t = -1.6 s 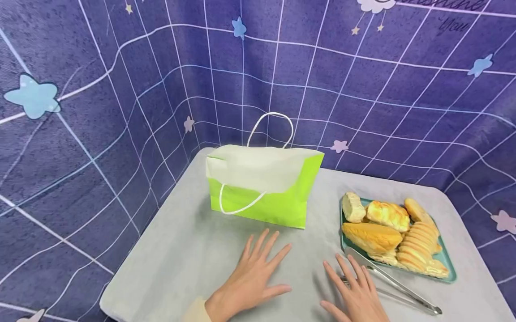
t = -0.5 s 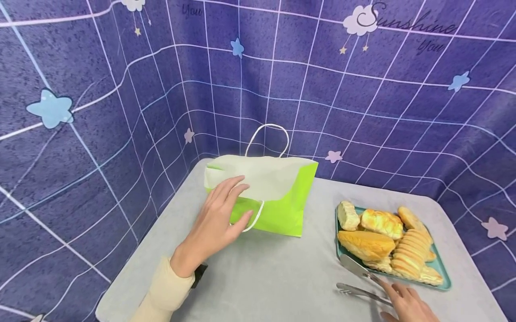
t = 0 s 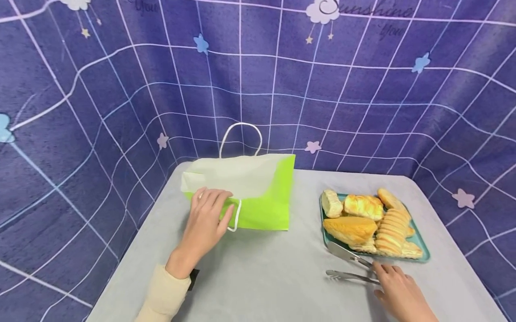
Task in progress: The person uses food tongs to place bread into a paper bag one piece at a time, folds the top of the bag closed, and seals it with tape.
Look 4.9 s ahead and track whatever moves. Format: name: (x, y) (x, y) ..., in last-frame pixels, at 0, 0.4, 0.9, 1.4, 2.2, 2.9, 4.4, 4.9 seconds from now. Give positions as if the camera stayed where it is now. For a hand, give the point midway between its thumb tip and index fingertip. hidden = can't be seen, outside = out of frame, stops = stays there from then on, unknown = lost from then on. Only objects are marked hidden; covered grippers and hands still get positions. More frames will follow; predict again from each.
metal food tongs: (367, 271) (366, 271) (384, 240) (385, 240) (393, 241) (388, 231) (290, 186) (329, 194)
golden triangular bread: (351, 229) (351, 229) (351, 229) (351, 229) (350, 226) (332, 200) (261, 188) (256, 201)
right hand: (367, 279) (359, 277) (375, 244) (386, 241) (394, 242) (389, 231) (290, 189) (327, 195)

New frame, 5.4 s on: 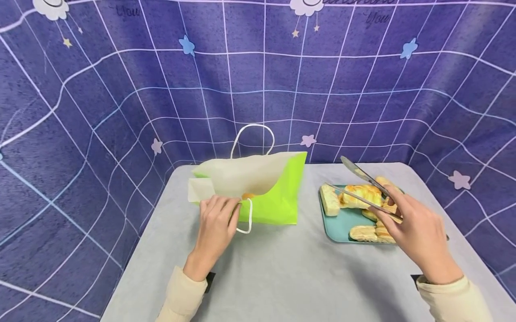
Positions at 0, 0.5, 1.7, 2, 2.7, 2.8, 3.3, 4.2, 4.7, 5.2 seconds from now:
metal food tongs: (379, 199) (382, 215) (362, 225) (359, 224) (357, 222) (357, 221) (355, 221) (362, 220) (361, 209) (334, 198)
pale thick bread slice: (329, 200) (329, 200) (329, 200) (329, 200) (329, 200) (329, 200) (332, 197) (333, 195) (324, 175) (291, 165)
left hand: (236, 203) (246, 206) (243, 210) stops
right hand: (369, 200) (378, 221) (360, 234) (356, 232) (353, 231) (352, 230) (350, 227) (356, 222) (357, 214) (334, 204)

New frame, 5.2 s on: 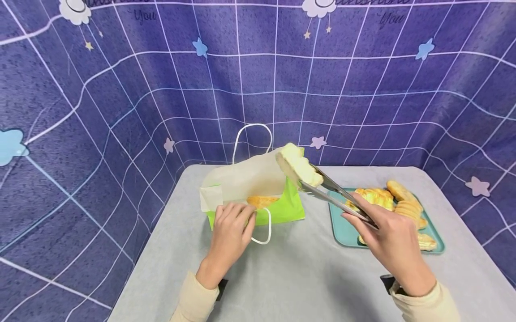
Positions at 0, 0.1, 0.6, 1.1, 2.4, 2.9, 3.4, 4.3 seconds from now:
metal food tongs: (343, 200) (334, 198) (304, 193) (295, 195) (323, 196) (356, 196) (388, 204) (424, 238)
pale thick bread slice: (299, 166) (288, 165) (258, 166) (251, 173) (232, 202) stops
right hand: (343, 207) (333, 205) (303, 199) (295, 200) (321, 201) (350, 203) (381, 213) (423, 247)

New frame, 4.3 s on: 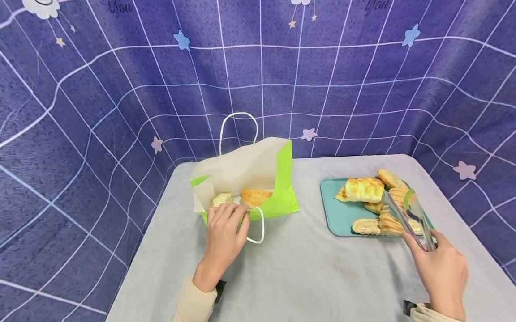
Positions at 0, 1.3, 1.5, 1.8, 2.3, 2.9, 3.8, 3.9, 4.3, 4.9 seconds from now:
metal food tongs: (414, 225) (412, 235) (415, 233) (421, 230) (413, 224) (391, 202) (323, 179) (312, 177) (285, 174) (285, 183)
ridged spiral bread loaf: (393, 212) (391, 208) (391, 207) (398, 203) (389, 195) (358, 171) (277, 152) (267, 152) (242, 157) (245, 167)
right hand: (413, 234) (410, 241) (413, 240) (417, 240) (413, 233) (386, 210) (320, 186) (310, 184) (285, 181) (283, 188)

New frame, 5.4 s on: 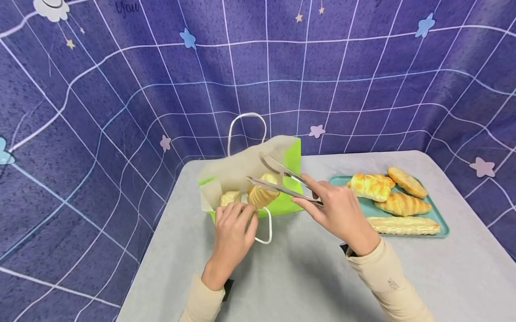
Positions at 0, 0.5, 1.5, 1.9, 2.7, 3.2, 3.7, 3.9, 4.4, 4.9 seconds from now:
metal food tongs: (293, 184) (320, 181) (393, 194) (396, 202) (405, 206) (406, 206) (407, 208) (407, 207) (406, 206) (398, 199)
glazed rectangular bun: (371, 187) (371, 187) (371, 187) (371, 187) (371, 187) (370, 187) (371, 186) (371, 186) (366, 180) (356, 170)
right hand: (292, 189) (318, 188) (390, 202) (393, 208) (403, 210) (400, 208) (399, 209) (399, 209) (396, 206) (392, 204)

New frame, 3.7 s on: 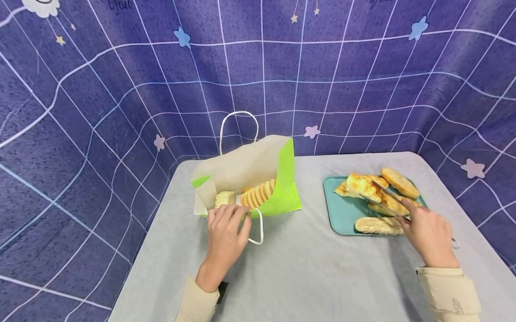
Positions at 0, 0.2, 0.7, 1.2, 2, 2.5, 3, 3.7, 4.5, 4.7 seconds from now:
metal food tongs: (400, 208) (400, 208) (399, 207) (391, 199) (376, 192) (350, 189) (325, 184) (295, 169) (306, 175) (319, 177)
glazed rectangular bun: (364, 187) (364, 187) (360, 180) (350, 171) (328, 160) (297, 161) (270, 161) (249, 156) (247, 180) (247, 180)
right hand: (393, 209) (392, 210) (389, 207) (385, 204) (370, 198) (348, 194) (322, 188) (291, 173) (300, 178) (313, 180)

